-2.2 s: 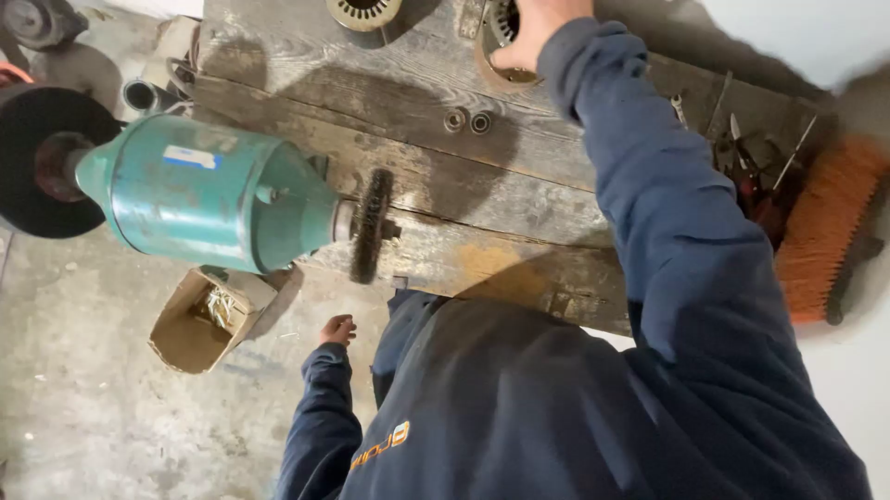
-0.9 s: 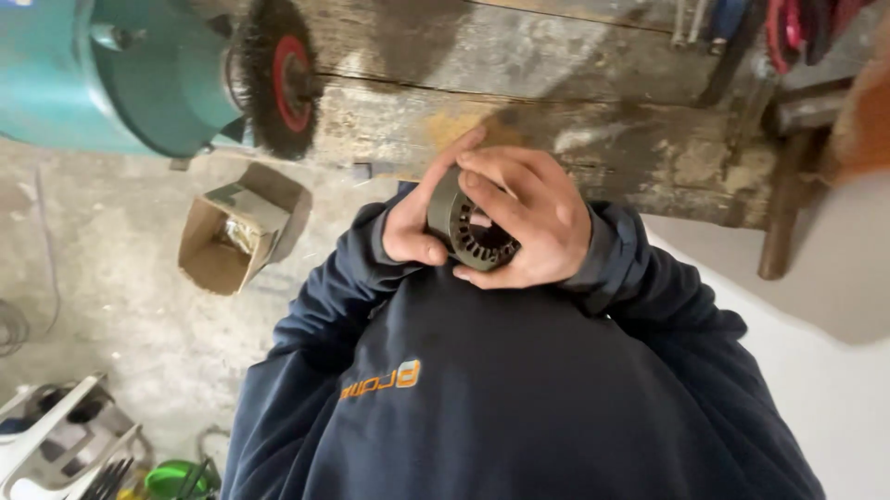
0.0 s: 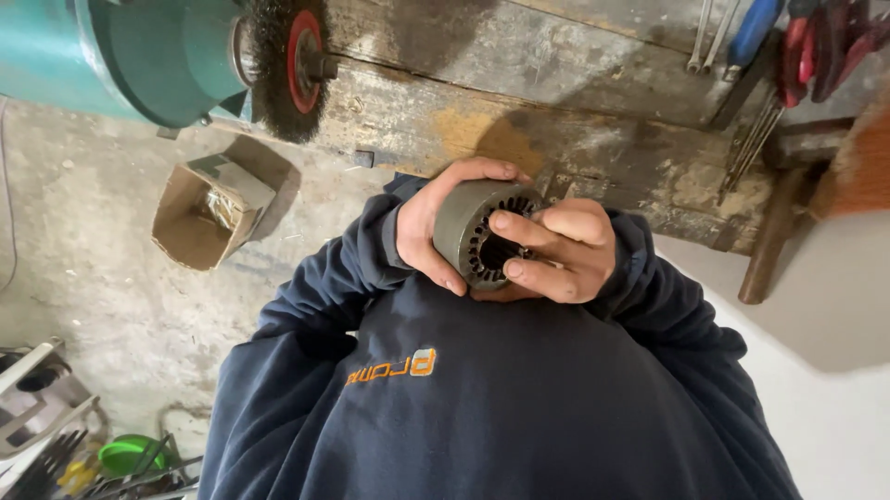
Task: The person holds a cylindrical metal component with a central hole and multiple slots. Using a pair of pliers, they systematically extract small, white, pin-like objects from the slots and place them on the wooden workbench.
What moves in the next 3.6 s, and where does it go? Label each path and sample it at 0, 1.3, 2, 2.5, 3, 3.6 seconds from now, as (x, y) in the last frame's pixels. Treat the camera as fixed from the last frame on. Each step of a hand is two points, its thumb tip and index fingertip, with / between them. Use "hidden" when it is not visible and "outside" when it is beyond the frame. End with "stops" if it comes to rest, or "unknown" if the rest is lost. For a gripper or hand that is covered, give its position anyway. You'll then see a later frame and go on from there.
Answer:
grey slotted metal stator core: (487, 233) (482, 248) (478, 250) (488, 246) (479, 246) (491, 229)
left hand: (456, 294)/(504, 171) (443, 308)/(503, 197) (450, 309)/(498, 195) (465, 306)/(516, 194) (445, 305)/(497, 192) (455, 275)/(499, 169)
right hand: (488, 271)/(511, 267) (518, 269)/(500, 161) (508, 261)/(494, 170) (512, 248)/(510, 168) (516, 245)/(508, 165) (519, 239)/(508, 174)

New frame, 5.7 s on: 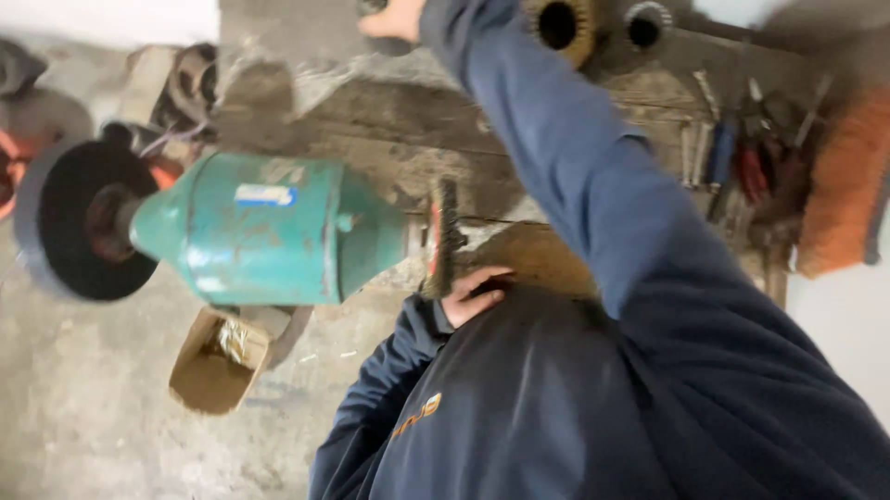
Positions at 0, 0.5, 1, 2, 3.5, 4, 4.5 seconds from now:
brownish stator core with white slot inserts: (645, 28) (645, 28) (670, 67) (722, 149) (559, 254) (555, 242) (547, 236)
left hand: (499, 297)/(510, 273) (491, 298)/(502, 275) (503, 298)/(506, 273) (508, 302)/(513, 278) (527, 280)/(539, 233) (528, 266)/(564, 215) (531, 267)/(547, 209)

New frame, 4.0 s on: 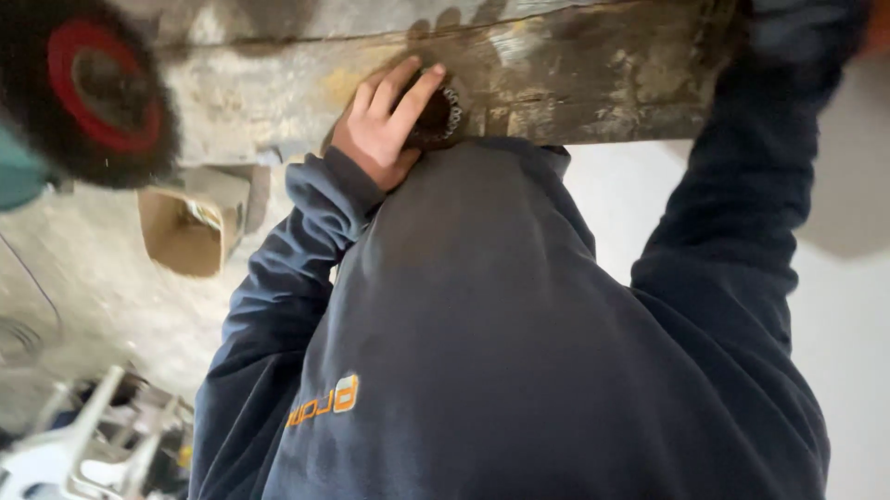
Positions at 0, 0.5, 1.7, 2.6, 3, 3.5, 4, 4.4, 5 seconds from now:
red and black pliers: hidden hidden (525, 80) (542, 126) (573, 71) (514, 94) (507, 106) (499, 111) (536, 101)
small white slot insert: hidden hidden hidden (428, 110) (428, 87) hidden hidden hidden hidden
left hand: (408, 150)/(436, 73) (412, 151)/(408, 65) (444, 167)/(430, 73) (446, 167)/(435, 74) (425, 98)/(420, 79) (438, 127)/(435, 77) (435, 128)/(432, 78) (435, 127)/(430, 76) (388, 95)/(378, 61)

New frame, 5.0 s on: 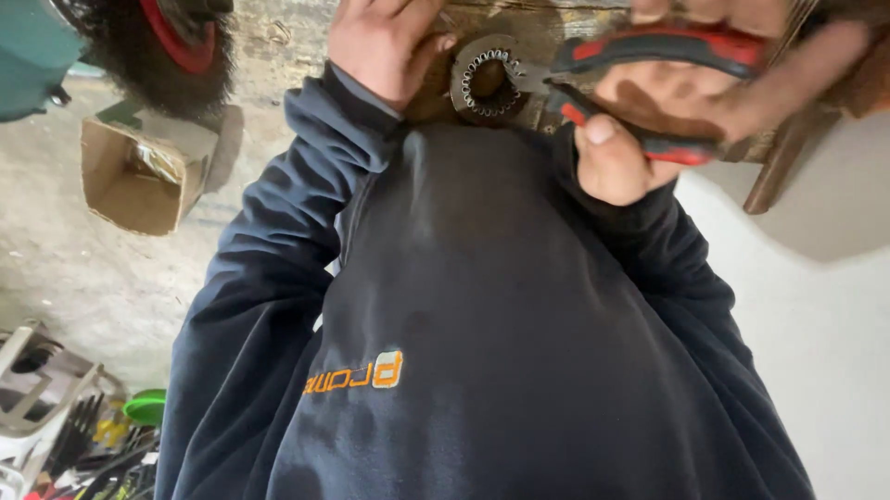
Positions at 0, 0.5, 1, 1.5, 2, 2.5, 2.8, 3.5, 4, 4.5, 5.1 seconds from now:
brownish stator core with white slot inserts: (489, 81) (476, 80) (475, 82) (480, 83) (480, 90) (477, 100) (487, 83) (475, 88) (466, 98) (472, 78) (461, 79)
red and black pliers: (612, 86) (537, 60) (627, 107) (564, 71) (540, 73) (611, 111) (585, 76) (512, 70) (612, 91) outside outside
small white slot insert: hidden hidden (487, 59) hidden hidden hidden hidden hidden hidden outside outside
small white slot insert: hidden hidden hidden hidden hidden (476, 73) hidden hidden hidden outside outside
small white slot insert: hidden hidden hidden hidden hidden hidden hidden hidden (470, 65) (381, 13) (381, 13)
left hand: (442, 46)/(443, 5) (465, 132)/(468, 14) (461, 124)/(466, 6) (443, 53)/(436, 9) (454, 78)/(464, 29) (472, 88)/(483, 45) (440, 54)/(439, 17) (456, 82)/(457, 35) (460, 73)/(465, 44) (466, 133)/(473, 32) (457, 127)/(482, 31)
right hand: (598, 118)/(818, 41) (520, 86)/(677, 14) (612, 121)/(726, 89) (553, 103)/outside (524, 96)/(680, 27) (594, 139)/(734, 85) (574, 120)/(735, 24) (508, 96)/(596, 51) (620, 122)/(734, 62) outside outside

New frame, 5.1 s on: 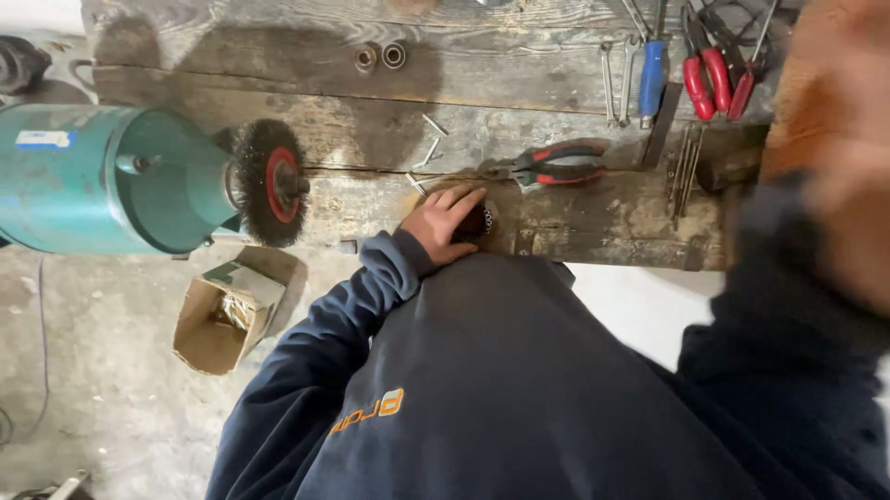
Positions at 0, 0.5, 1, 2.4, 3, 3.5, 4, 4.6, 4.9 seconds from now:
brownish stator core with white slot inserts: (471, 219) (475, 208) (468, 226) (475, 229) (473, 232) (472, 232) (473, 238) (470, 230) (470, 230)
red and black pliers: (549, 167) (549, 167) (549, 167) (526, 199) (506, 220) (503, 220) (538, 225) (495, 214) (489, 213)
left hand: (472, 251)/(483, 189) (469, 253)/(484, 177) (459, 261)/(471, 189) (471, 263)/(471, 192) (472, 264)/(477, 197) (472, 266)/(476, 197) (472, 238)/(474, 208) (466, 252)/(466, 198) (463, 254)/(467, 199)

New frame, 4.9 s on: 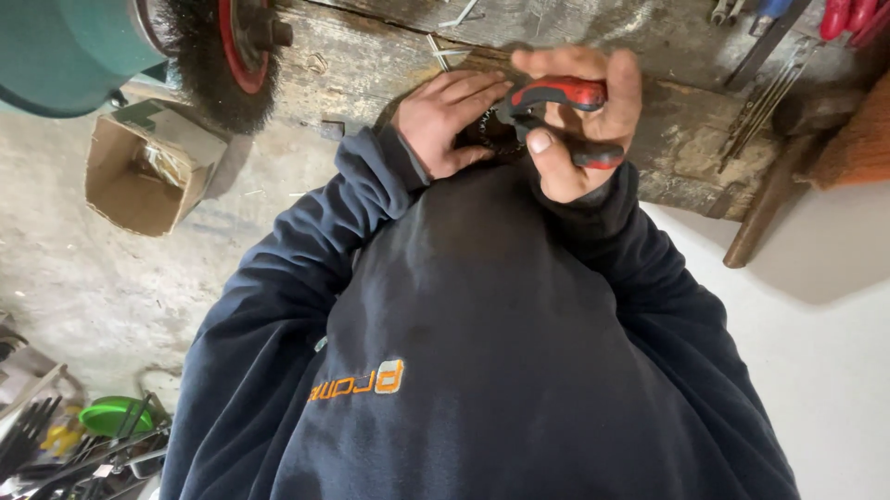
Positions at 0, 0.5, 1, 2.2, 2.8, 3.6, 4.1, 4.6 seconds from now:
brownish stator core with white slot inserts: (501, 128) (504, 123) (496, 131) (484, 131) (485, 131) (478, 141) (470, 118) (480, 128)
red and black pliers: (551, 114) (581, 121) (528, 113) (494, 119) (498, 126) (494, 151) (587, 156) (596, 81)
small white slot insert: hidden (475, 75) (434, 29) stops
small white slot insert: hidden hidden hidden hidden hidden hidden (452, 108) (478, 96)
left hand: (482, 158)/(507, 83) (471, 99)/(484, 57) (483, 158)/(498, 87) (469, 141)/(478, 83) (473, 144)/(483, 90) (485, 169)/(493, 80) (462, 161)/(488, 44) (485, 110)/(494, 68)
right hand: (535, 133)/(628, 59) (568, 149)/(722, 69) (526, 137)/(619, 70) (501, 138)/(535, 99) (504, 134)/(533, 102) (474, 152)/(481, 120) (573, 183)/(640, 135) (605, 66)/outside

